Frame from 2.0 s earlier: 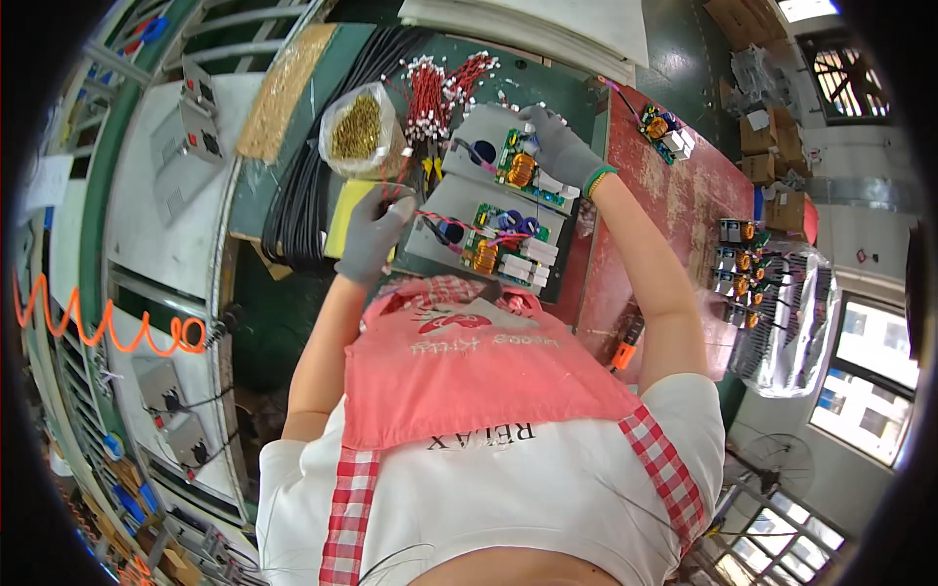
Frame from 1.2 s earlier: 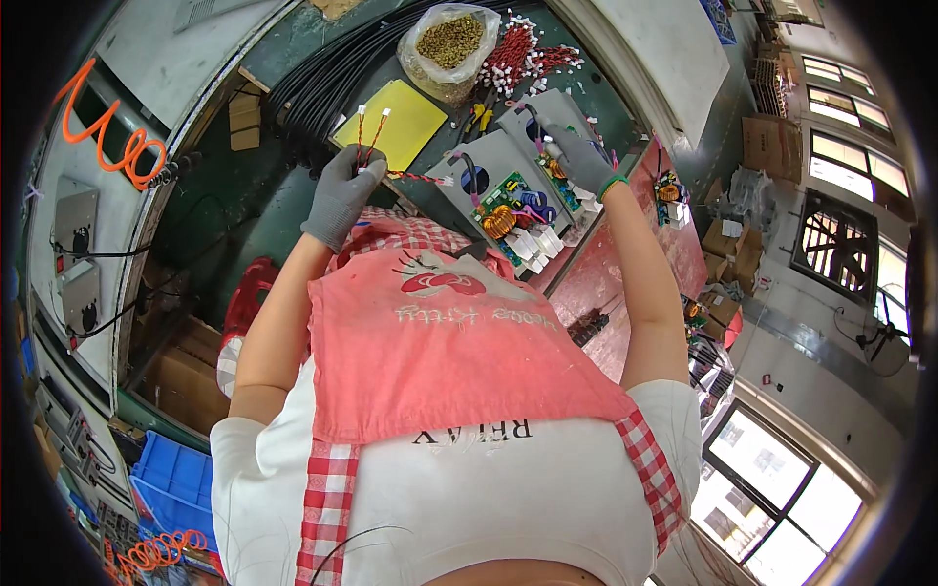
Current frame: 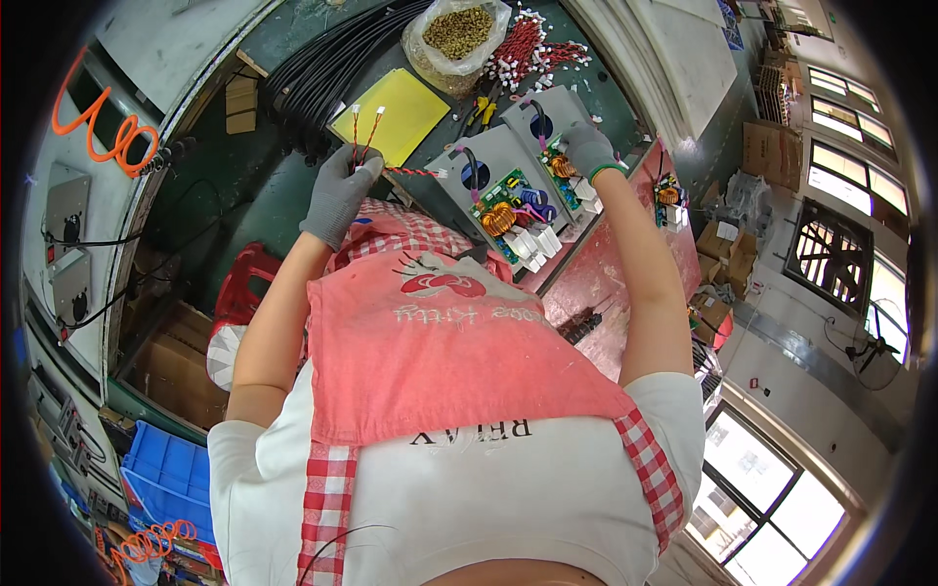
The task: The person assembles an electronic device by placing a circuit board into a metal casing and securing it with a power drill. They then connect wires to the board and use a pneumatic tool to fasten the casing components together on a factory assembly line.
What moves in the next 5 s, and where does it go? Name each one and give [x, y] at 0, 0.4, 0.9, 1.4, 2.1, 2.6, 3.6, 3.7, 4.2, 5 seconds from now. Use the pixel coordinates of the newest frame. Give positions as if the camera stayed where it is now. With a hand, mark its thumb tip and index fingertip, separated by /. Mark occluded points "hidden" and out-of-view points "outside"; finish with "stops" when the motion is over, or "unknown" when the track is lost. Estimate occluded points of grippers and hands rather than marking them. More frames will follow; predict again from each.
red twisted wires with white connectors: [365, 152] [378, 148] [401, 137] [428, 144] [412, 147] [395, 148] [454, 160] [456, 156] [430, 140] [424, 138]
left hand: [377, 161]/[377, 162] [393, 153]/[390, 154] [420, 154]/[414, 150] [442, 171]/[433, 171] [408, 164]/[421, 168] [394, 164]/[407, 169] [444, 177]/[456, 178] [446, 172]/[459, 170] [432, 159]/[444, 161] [426, 158]/[439, 161]
right hand: [566, 147]/[567, 142] [560, 145]/[557, 134] [530, 121]/[533, 104] [465, 190]/[462, 171] [511, 193]/[506, 191] [502, 194]/[502, 192] [471, 158]/[474, 146] [496, 154]/[499, 136] [563, 154]/[562, 152] [552, 152]/[550, 149]

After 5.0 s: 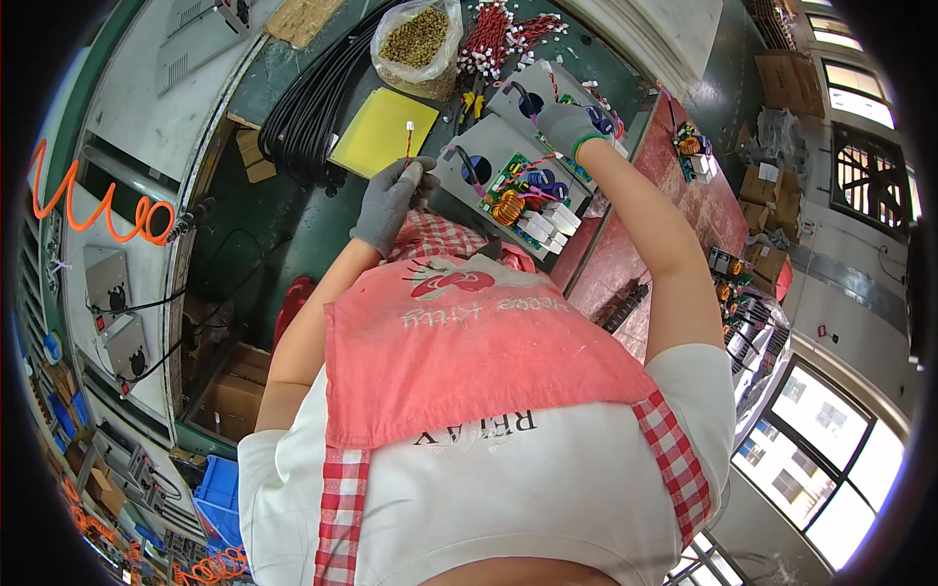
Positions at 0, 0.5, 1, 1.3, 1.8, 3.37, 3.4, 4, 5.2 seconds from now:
red twisted wires with white connectors: [409, 148] [397, 151] [397, 149] [400, 147] hidden [529, 169] [527, 170] hidden hidden
right hand: [551, 127]/[549, 124] [544, 123]/[543, 120] [550, 124]/[554, 124] [547, 126]/[554, 126] [547, 124]/[548, 123] [516, 184]/[511, 177] [515, 186]/[510, 181] [500, 193]/[505, 189] [496, 189]/[498, 184]

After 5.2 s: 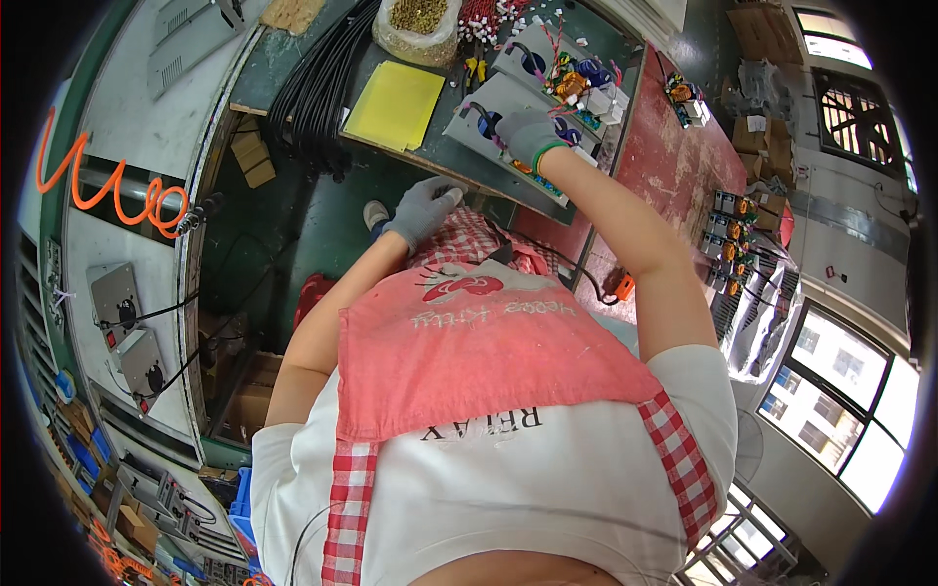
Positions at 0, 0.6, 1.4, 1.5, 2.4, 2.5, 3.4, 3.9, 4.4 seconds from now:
metal plate with circuit board: [520, 144] [514, 144] [344, 228] [298, 277] [277, 421] [267, 430] [64, 412] [116, 380] [111, 392]
metal plate with circuit board: [564, 79] [564, 79] [559, 64] [554, 65] [54, 344] [59, 325] [87, 302] [104, 289] [104, 289]
gray metal casing with black cord: [139, 362] [139, 362] [139, 362] [139, 362] [139, 362] [139, 362] [137, 358] [144, 369] [121, 374]
left hand: [454, 193]/[460, 190] [505, 193]/[509, 195] [344, 263]/[346, 263] [314, 299]/[316, 296] [302, 423]/[295, 417] [286, 429]/[278, 423] [149, 389]/[142, 386] [154, 396]/[155, 396] [122, 384]/[112, 376]
right hand: [510, 143]/[510, 139] [632, 110]/[631, 104] [616, 74]/[633, 74] [602, 68]/[626, 65] [39, 365]/[38, 368] [59, 341]/[56, 341] [60, 401]/[60, 398] [129, 382]/[128, 374] [92, 357]/[85, 347]

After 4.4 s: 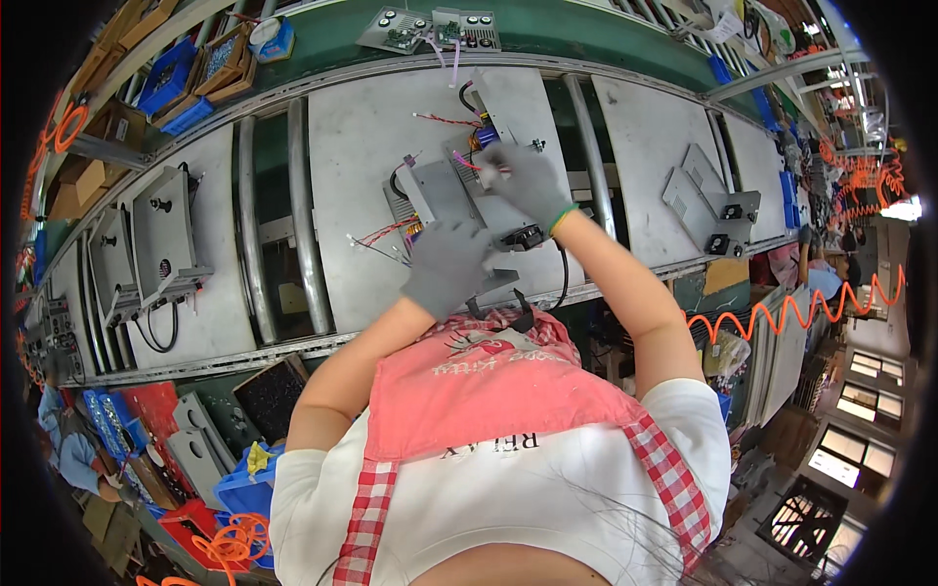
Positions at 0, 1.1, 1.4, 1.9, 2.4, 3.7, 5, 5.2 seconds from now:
metal plate with circuit board: [422, 212] [439, 223] stops
metal plate with circuit board: [491, 125] [491, 125] [491, 125] [491, 125] [491, 125] [491, 125] [495, 175] [500, 176]
gray metal casing with black cord: [457, 234] [481, 242] stops
gray metal casing with black cord: [506, 198] [517, 202] [517, 202] [517, 202] [517, 202] [517, 202] [520, 192] [526, 192]
pneumatic screwdriver: hidden hidden hidden hidden [691, 276] [572, 311] [563, 283] [560, 280]
left hand: [493, 265]/[486, 236] [300, 299]/[274, 296] [280, 378]/[266, 390] [268, 378]/[264, 379] [223, 374]/[228, 369] [532, 242]/[532, 253] [501, 162]/[478, 170] [509, 164]/[485, 172]
right hand: [483, 182]/[483, 160] [613, 236]/[624, 222] [606, 295]/[618, 284] [617, 298]/[622, 295] [707, 310]/[696, 285] [582, 359]/[572, 314] [562, 306]/[562, 291] [559, 304]/[560, 288]

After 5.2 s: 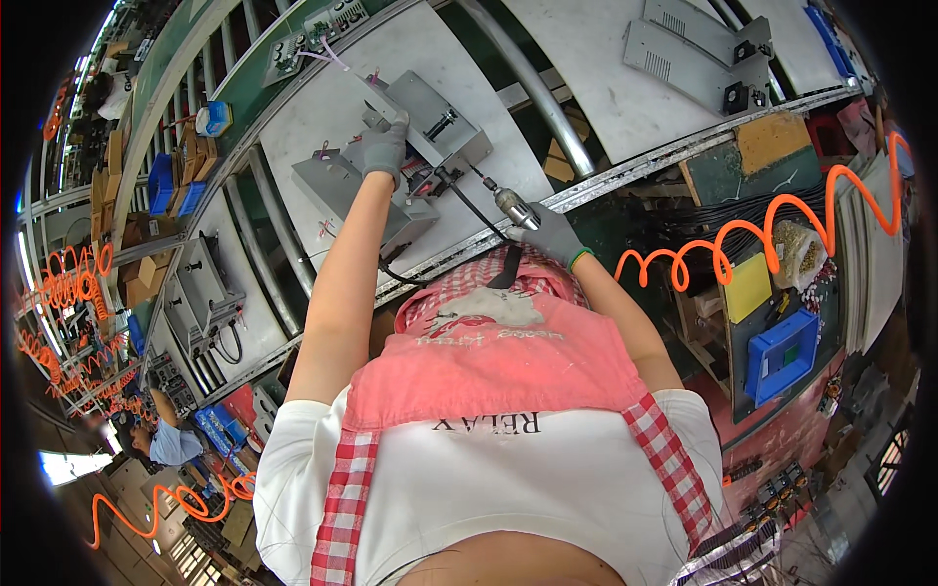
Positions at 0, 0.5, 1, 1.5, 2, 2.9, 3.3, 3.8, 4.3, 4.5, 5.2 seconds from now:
pneumatic screwdriver: [514, 207] [510, 208] [508, 204] [495, 225] [493, 233] [506, 210] [503, 205] [498, 201] [504, 204] [501, 224] [422, 299]
left hand: [403, 114]/[395, 131] [406, 117]/[397, 131] [396, 115]/[394, 127] [398, 159]/[413, 157] [408, 168]/[421, 173] [424, 140]/[409, 164] [432, 137]/[416, 164] [436, 140]/[419, 163] [390, 140]/[395, 154] [361, 160]/[371, 156] [358, 224]/[369, 225]
right hand: [512, 235]/[525, 215] [506, 232]/[517, 215] [506, 232]/[516, 220] [501, 268]/[506, 239] [499, 277]/[504, 238] [501, 240]/[514, 226] [499, 236]/[515, 217] [497, 229]/[508, 224] [505, 235]/[514, 225] [504, 263]/[512, 242] [421, 342]/[435, 302]

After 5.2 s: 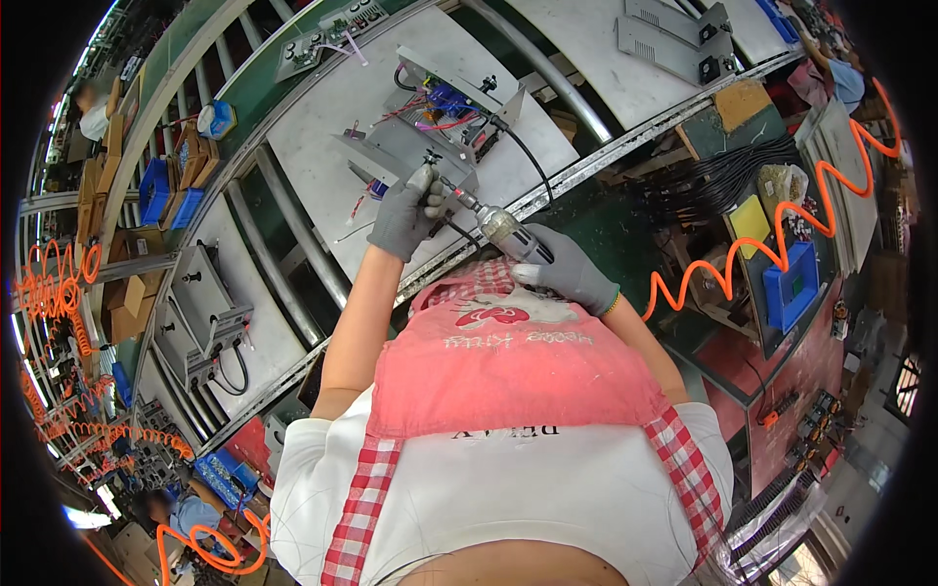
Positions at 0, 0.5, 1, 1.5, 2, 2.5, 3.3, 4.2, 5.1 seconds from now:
metal plate with circuit board: [384, 170] [384, 170] [384, 170] [394, 181] [399, 177] [401, 172] [408, 168] stops
gray metal casing with black cord: [422, 158] [422, 158] [422, 158] [428, 177] [429, 176] [431, 170] stops
pneumatic screwdriver: [507, 233] [495, 245] [499, 243] [526, 249] [503, 244] [502, 241] stops
left hand: [426, 169]/[435, 172] [430, 180]/[437, 193] [442, 183]/[450, 190] [387, 167]/[377, 183] [381, 157]/[385, 172] [383, 155]/[386, 167] [402, 144]/[400, 164] stops
right hand: [516, 273]/[515, 240] [501, 288]/[503, 253] [503, 282]/[505, 248] [524, 277]/[534, 251] [503, 269]/[514, 250] [502, 266]/[513, 248] [505, 260]/[514, 241] stops

